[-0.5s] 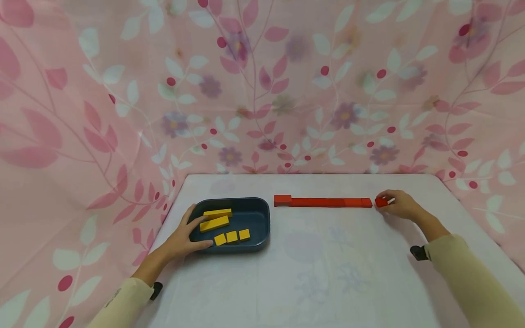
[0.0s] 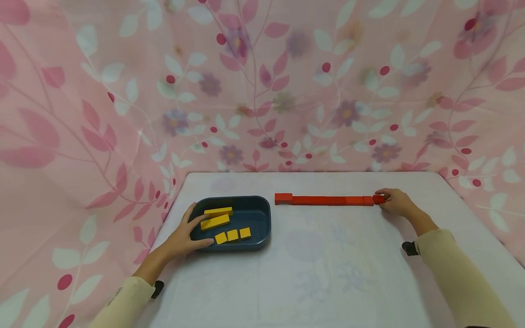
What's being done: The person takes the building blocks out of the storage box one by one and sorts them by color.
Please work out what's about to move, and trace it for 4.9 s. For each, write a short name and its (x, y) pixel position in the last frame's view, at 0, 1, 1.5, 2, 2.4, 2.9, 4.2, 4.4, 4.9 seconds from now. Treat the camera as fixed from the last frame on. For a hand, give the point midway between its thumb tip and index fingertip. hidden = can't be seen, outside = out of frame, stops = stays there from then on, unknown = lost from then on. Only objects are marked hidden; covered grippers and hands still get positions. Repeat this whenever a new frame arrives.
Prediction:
right hand: (378, 201) (384, 196) (385, 185) (355, 181) (317, 185) (270, 194) (217, 214) (216, 215) (222, 219)

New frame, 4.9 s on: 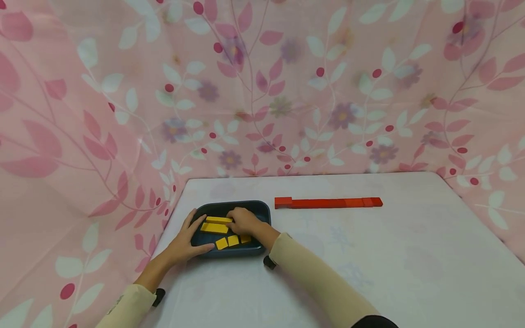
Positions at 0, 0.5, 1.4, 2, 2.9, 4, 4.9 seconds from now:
long yellow block: (219, 220) (218, 221) (223, 219) (225, 221) (229, 227) (289, 211) (288, 222)
right hand: (223, 223) (219, 220) (224, 222) (227, 223) (232, 230) (291, 215) (291, 223)

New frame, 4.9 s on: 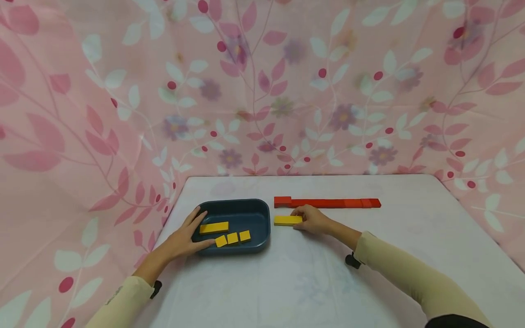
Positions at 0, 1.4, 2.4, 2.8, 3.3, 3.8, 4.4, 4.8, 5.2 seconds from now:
right hand: (290, 223) (293, 215) (269, 214) (251, 219) (232, 219) (221, 216) (212, 223) stops

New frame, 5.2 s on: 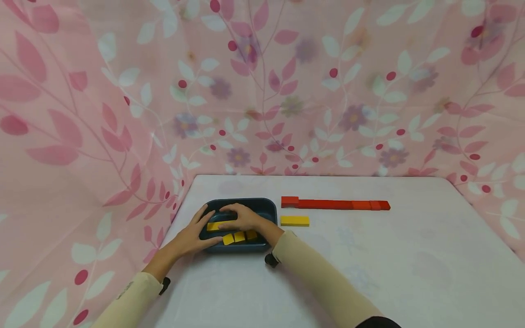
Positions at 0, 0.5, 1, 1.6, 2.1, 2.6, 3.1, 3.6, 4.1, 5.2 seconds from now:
long yellow block: (218, 225) (221, 225) (221, 224) (222, 222) (227, 221) (233, 218) (243, 216) (262, 209) (290, 208) (327, 223)
right hand: (217, 220) (217, 221) (221, 227) (221, 224) (227, 224) (232, 222) (242, 217) (262, 211) (290, 210) (328, 226)

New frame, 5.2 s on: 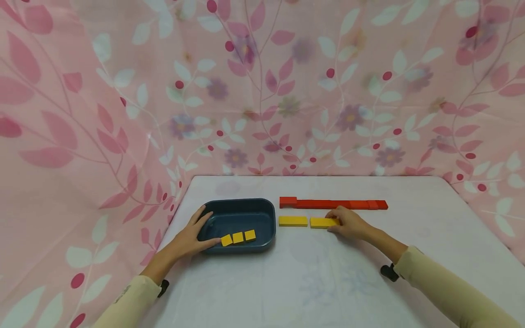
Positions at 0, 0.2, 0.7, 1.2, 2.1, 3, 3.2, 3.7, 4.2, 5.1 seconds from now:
right hand: (326, 226) (325, 226) (323, 225) (322, 225) (320, 222) (303, 205) unknown

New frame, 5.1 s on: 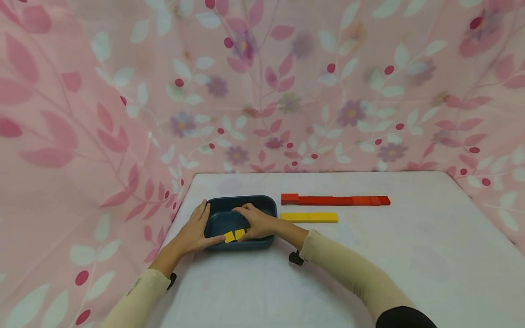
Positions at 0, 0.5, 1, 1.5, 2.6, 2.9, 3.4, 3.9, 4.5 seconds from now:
small yellow cube: (240, 234) (239, 233) (239, 228) (238, 223) (237, 216) (236, 216) (236, 216) (241, 217) (254, 214)
right hand: (231, 227) (229, 233) (232, 235) (232, 231) (231, 221) (230, 222) (228, 223) (234, 224) (247, 221)

